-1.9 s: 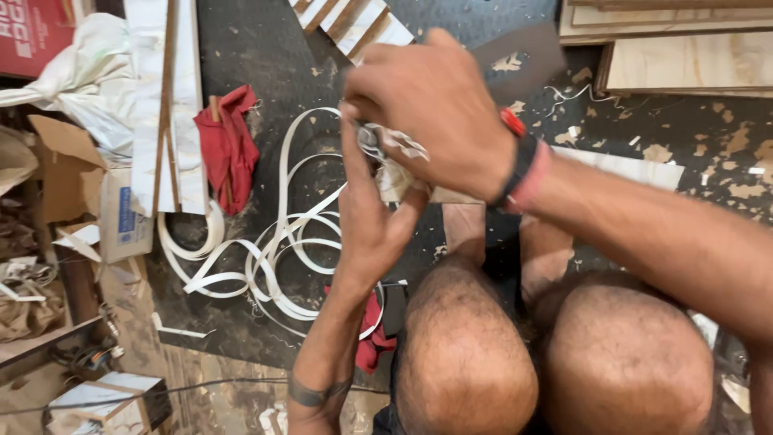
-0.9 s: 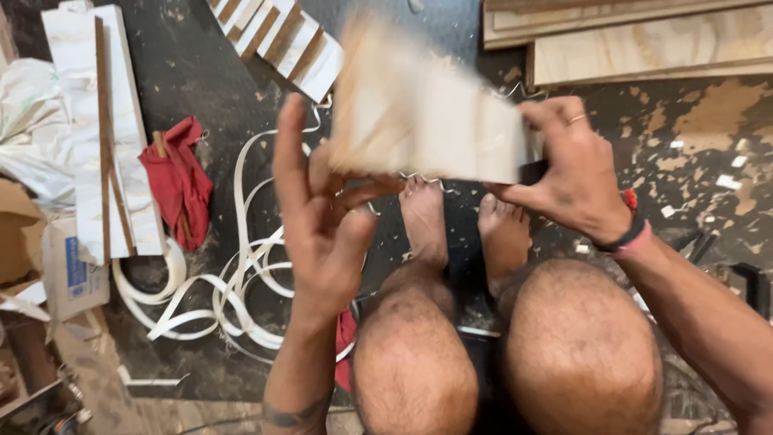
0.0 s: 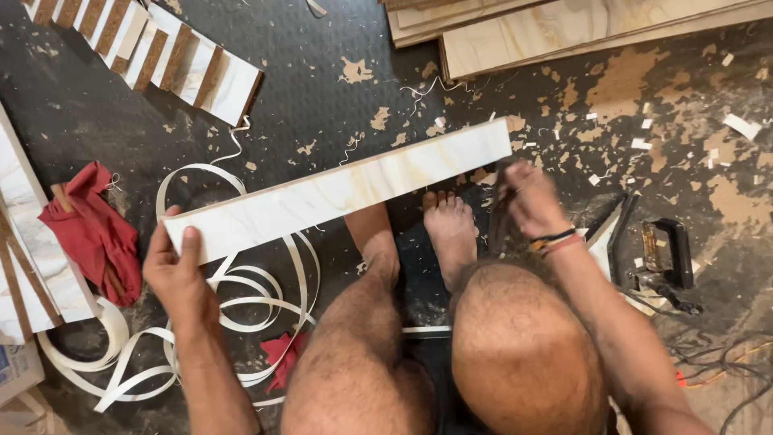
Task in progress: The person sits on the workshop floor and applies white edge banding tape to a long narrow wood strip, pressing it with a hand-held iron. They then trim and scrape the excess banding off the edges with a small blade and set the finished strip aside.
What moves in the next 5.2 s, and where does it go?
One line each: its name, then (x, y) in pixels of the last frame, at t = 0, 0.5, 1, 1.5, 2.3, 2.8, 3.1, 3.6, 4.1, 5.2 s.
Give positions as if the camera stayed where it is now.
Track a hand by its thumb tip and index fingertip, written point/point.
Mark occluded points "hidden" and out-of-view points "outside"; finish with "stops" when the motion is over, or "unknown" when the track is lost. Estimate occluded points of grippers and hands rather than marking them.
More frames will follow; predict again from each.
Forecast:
long marble-patterned wood strip: (344, 190) (341, 187) (332, 185) (340, 174) (386, 180) (390, 175) (378, 184) (332, 214) (290, 268) (257, 289)
flat dark scraper blade: (500, 211) (511, 131) (518, 121) (379, 86) (554, 138) (519, 145) (400, 138) (291, 159) (325, 186) (330, 205)
short white tape offcut: hidden hidden hidden (396, 244) (164, 324) stops
left hand: (194, 228)/(178, 209) (208, 224)/(164, 206) (206, 215)/(161, 198) (230, 192)/(164, 158) (262, 204)/(228, 173) (263, 201)/(224, 172) (270, 202)/(226, 163) (274, 224)/(230, 186) (280, 263)/(212, 217) (266, 278)/(184, 228)
right hand: (510, 165)/(502, 166) (508, 116)/(506, 109) (497, 123)/(492, 121) (304, 143)/(297, 141) (556, 118)/(554, 114) (512, 135)/(509, 126) (344, 154)/(337, 153) (229, 140)/(231, 128) (246, 170)/(259, 151) (251, 182)/(269, 167)

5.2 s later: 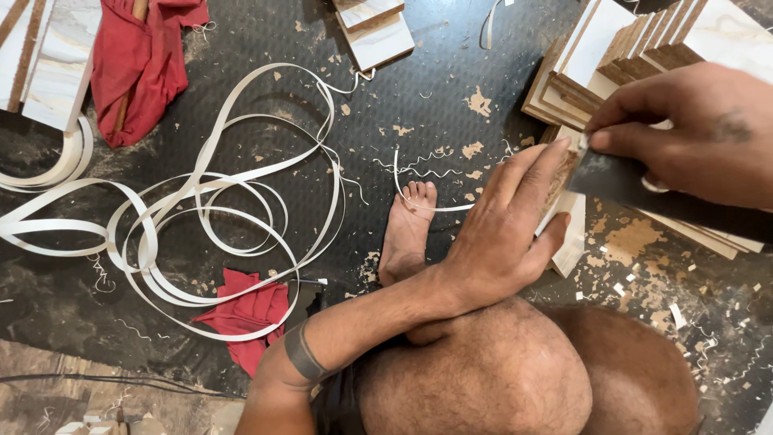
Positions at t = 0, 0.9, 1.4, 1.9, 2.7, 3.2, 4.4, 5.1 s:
long marble-patterned wood strip: (568, 224) (571, 229) (567, 238) (548, 224) (485, 194) (475, 144) outside outside
flat dark scraper blade: (670, 199) (667, 200) (648, 205) (622, 215) (547, 239) hidden hidden hidden
left hand: (566, 219)/(559, 138) (556, 213)/(550, 140) (545, 215)/(540, 150) (526, 200)/(522, 132) (405, 179)/(393, 154) (346, 254)/(349, 238) outside (342, 200)/(337, 197)
right hand: (594, 142)/(591, 140) (593, 146)/(602, 146) (559, 152)/(573, 158) (586, 178)/(578, 164) (528, 255)/(558, 201) (501, 198)/(487, 133) (513, 251)/(529, 232) (523, 274)/(538, 255)

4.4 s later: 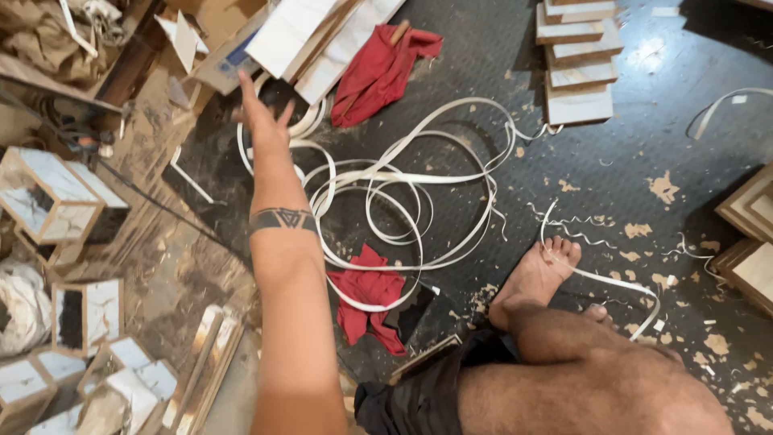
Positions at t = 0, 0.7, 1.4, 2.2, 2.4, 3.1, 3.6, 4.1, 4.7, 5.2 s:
long marble-patterned wood strip: (751, 268) (751, 268) (751, 268) outside outside (770, 351) (758, 303) (758, 303) (713, 279) (684, 272)
long white edge banding tape: (362, 181) (362, 183) (399, 182) (392, 179) (394, 178) (391, 180) (399, 184) (404, 176) (398, 177) (416, 157)
short white tape offcut: (604, 279) (604, 279) (585, 242) hidden hidden hidden hidden hidden hidden hidden
left hand: (241, 64)/(238, 83) (483, 227)/(479, 224) (578, 301)/(573, 285) (568, 290)/(568, 275) (575, 295)/(576, 279) (576, 294)/(582, 274) (611, 291)/(621, 271) (562, 234)/(567, 217) (534, 198)/(555, 183) (670, 301)/(699, 303)
right hand: (647, 350)/(674, 338) (649, 381)/(676, 370) (647, 283)/(641, 278) outside (745, 329)/(770, 326) (698, 326)/(691, 309) (643, 306)/(654, 278) outside (764, 360)/(768, 351) (751, 355)/(758, 341)

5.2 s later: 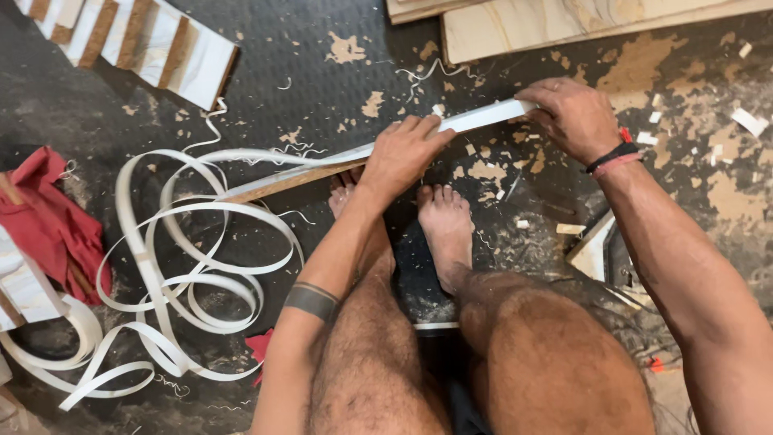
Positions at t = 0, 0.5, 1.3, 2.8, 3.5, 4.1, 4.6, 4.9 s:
long marble-patterned wood strip: (386, 152) (383, 147) (392, 152) (359, 167) (360, 169) (347, 170) (346, 175) (336, 178)
long white edge banding tape: (163, 260) (169, 252) (174, 250) (154, 282) (145, 290) (145, 286) (141, 292) (139, 299)
black hand-held iron: (663, 259) (663, 259) (663, 259) (530, 109) (418, 145) (554, 98) (393, 152) (338, 169)
left hand: (435, 148)/(452, 127) (446, 139)/(451, 115) (448, 142)/(451, 122) (448, 142)/(446, 123) (373, 168)/(366, 153) (372, 166)/(365, 153) (363, 172)/(356, 158) (311, 187)/(300, 174)
right hand: (529, 112)/(523, 94) (535, 110)/(528, 89) (695, 215)/(712, 209) (544, 63)/(566, 61) (414, 118)/(436, 120) (589, 40)/(593, 53) (397, 118)/(415, 117) (334, 134)/(357, 130)

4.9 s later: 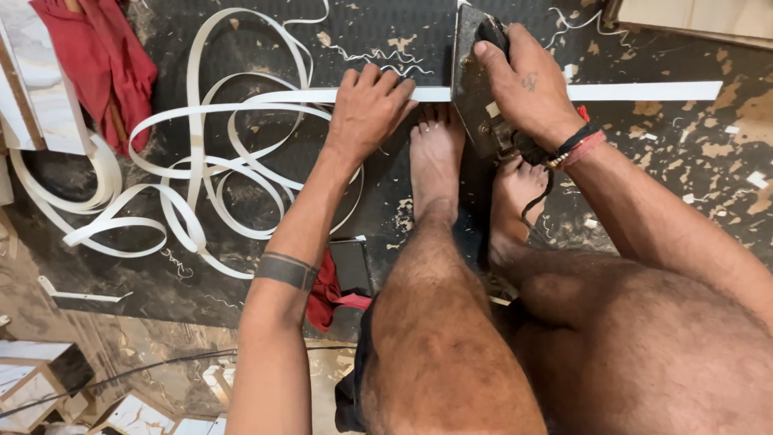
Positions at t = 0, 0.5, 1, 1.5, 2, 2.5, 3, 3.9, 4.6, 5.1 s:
long marble-patterned wood strip: (483, 93) (472, 94) (471, 98) (493, 96) (599, 91) (672, 98) (650, 98) (624, 100) (626, 101) (636, 105)
long white edge banding tape: (203, 157) (199, 159) (199, 164) (202, 163) (201, 160) (206, 162) (205, 165) (194, 168) stops
black hand-held iron: (486, 85) (574, 86) (656, 97) (453, 87) (539, 84) (651, 93) (509, 92) (461, 94) (461, 97) (472, 98)
left hand: (414, 103)/(409, 84) (410, 104)/(404, 85) (412, 105)/(406, 90) (391, 106)/(387, 87) (424, 107)/(432, 90) (489, 105)/(493, 83) (450, 106)/(449, 85) (440, 92)/(431, 88) (437, 90)/(427, 90) (391, 113)/(389, 110)
right hand: (483, 45)/(501, 52) (599, 61)/(600, 45) (705, 59)/(704, 70) (440, 68)/(452, 45) (545, 72)/(546, 60) (671, 69)/(672, 65) (506, 66)/(521, 51) (473, 72)/(489, 71) (474, 65)/(497, 58) (479, 68)/(501, 61)

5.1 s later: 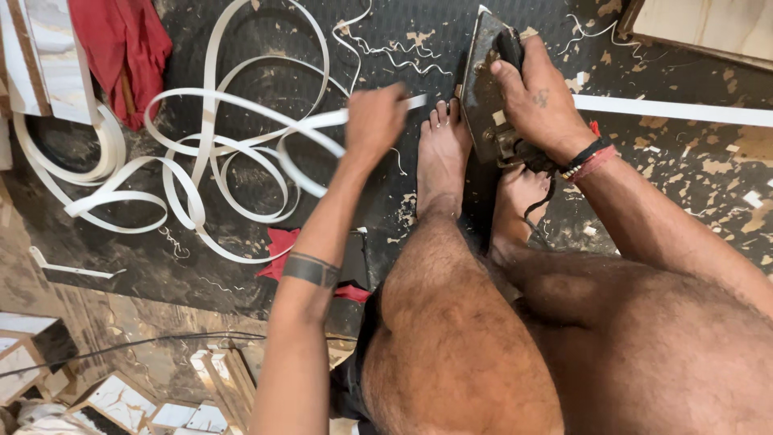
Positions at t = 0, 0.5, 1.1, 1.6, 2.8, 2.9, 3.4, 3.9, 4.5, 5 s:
long marble-patterned wood strip: (646, 109) (657, 107) (646, 106) (678, 105) (646, 108) (598, 103) (588, 98) (611, 102) (575, 109) (611, 101)
black hand-held iron: (493, 87) (540, 85) outside outside hidden hidden hidden (755, 285) stops
left hand: (406, 103)/(404, 100) (461, 101)/(464, 78) (474, 110)/(475, 97) (476, 104)/(475, 91) (515, 119)/(518, 60) (568, 107)/(578, 51) (433, 91)/(428, 26) (481, 41)/(467, 30) (463, 43)/(443, 50) (471, 38)/(449, 49)
right hand: (498, 63)/(519, 58) (542, 73)/(558, 69) outside outside (577, 112)/(576, 89) (555, 113)/(562, 83) (545, 109)/(559, 90) (466, 81)/(487, 82) (753, 67)/(743, 74) (464, 66)/(489, 82)

